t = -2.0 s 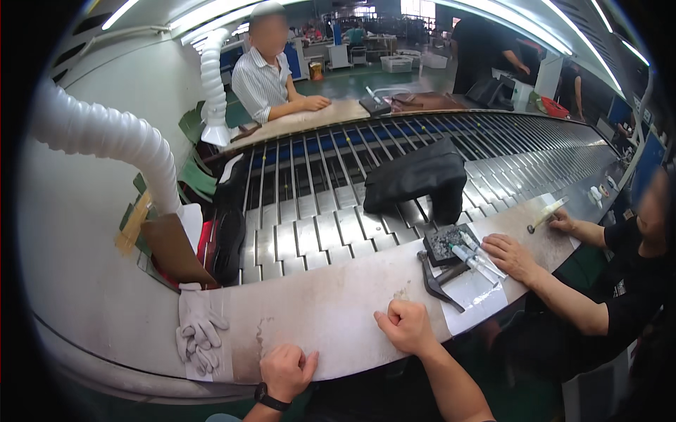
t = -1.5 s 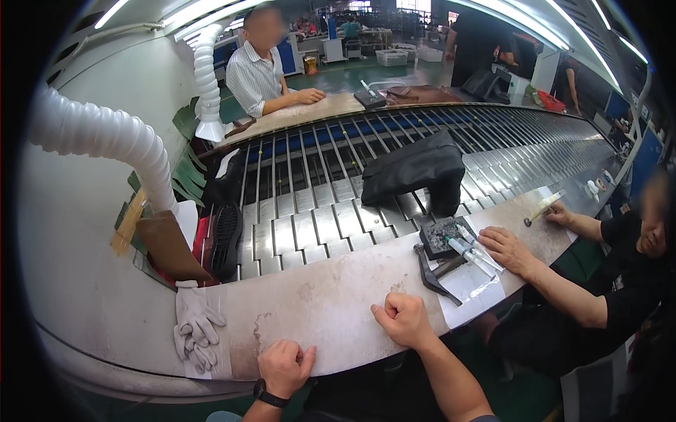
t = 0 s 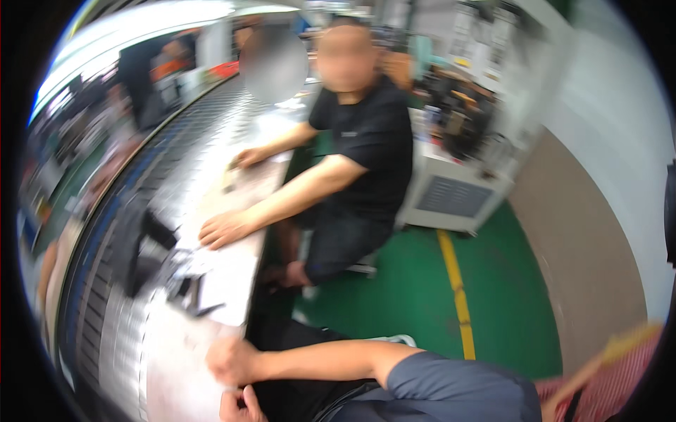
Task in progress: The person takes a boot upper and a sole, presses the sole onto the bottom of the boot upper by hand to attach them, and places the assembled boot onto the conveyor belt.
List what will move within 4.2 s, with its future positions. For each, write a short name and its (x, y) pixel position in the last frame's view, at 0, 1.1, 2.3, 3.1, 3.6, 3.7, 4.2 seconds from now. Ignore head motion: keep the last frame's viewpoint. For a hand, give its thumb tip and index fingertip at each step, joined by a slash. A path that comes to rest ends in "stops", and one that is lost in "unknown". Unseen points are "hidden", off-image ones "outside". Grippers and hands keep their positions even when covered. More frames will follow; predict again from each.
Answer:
left hand: (249, 387)/(246, 390) (219, 397)/(223, 409) (290, 389)/(297, 395) (312, 372)/(304, 372) (276, 384)/(269, 381) (254, 397)/(248, 394) (219, 401)/(214, 405)
right hand: (216, 364)/(223, 362) (187, 341)/(199, 328) (189, 342)/(202, 331) outside outside (240, 401)/(214, 390) (185, 348)/(191, 339)

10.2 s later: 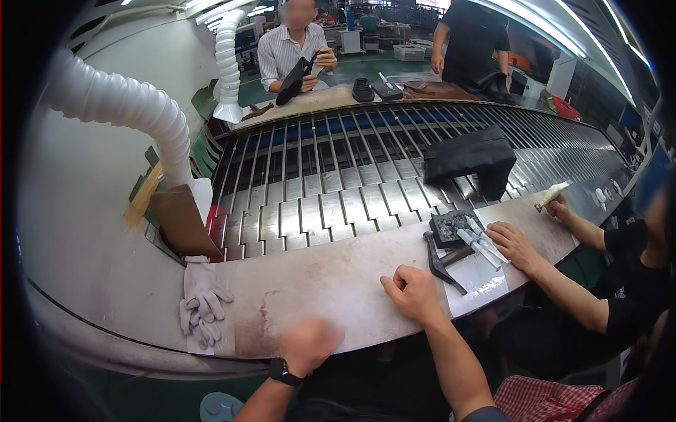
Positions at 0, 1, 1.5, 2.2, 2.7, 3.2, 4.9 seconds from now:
left hand: (338, 326)/(327, 324) (333, 326)/(323, 323) (332, 328)/(322, 326) (325, 330)/(314, 326) (322, 329)/(312, 325) (320, 330)/(310, 326) (301, 330)/(295, 327)
right hand: (384, 276)/(401, 286) (380, 276)/(398, 286) (375, 279)/(393, 289) (368, 279)/(385, 290) (366, 281)/(383, 291) (364, 279)/(381, 290) (355, 279)/(371, 289)

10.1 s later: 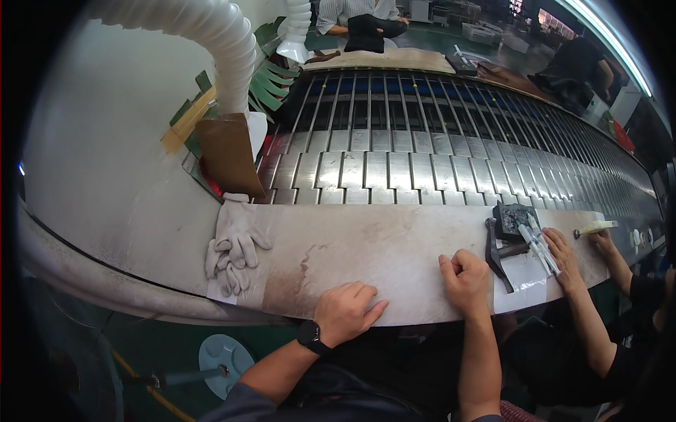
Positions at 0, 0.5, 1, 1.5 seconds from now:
left hand: (385, 299)/(374, 294) (379, 298)/(368, 293) (372, 299)/(363, 294) (371, 298)/(361, 292)
right hand: (443, 255)/(458, 271) (438, 255)/(451, 270) (432, 255)/(444, 269) (430, 254)/(442, 269)

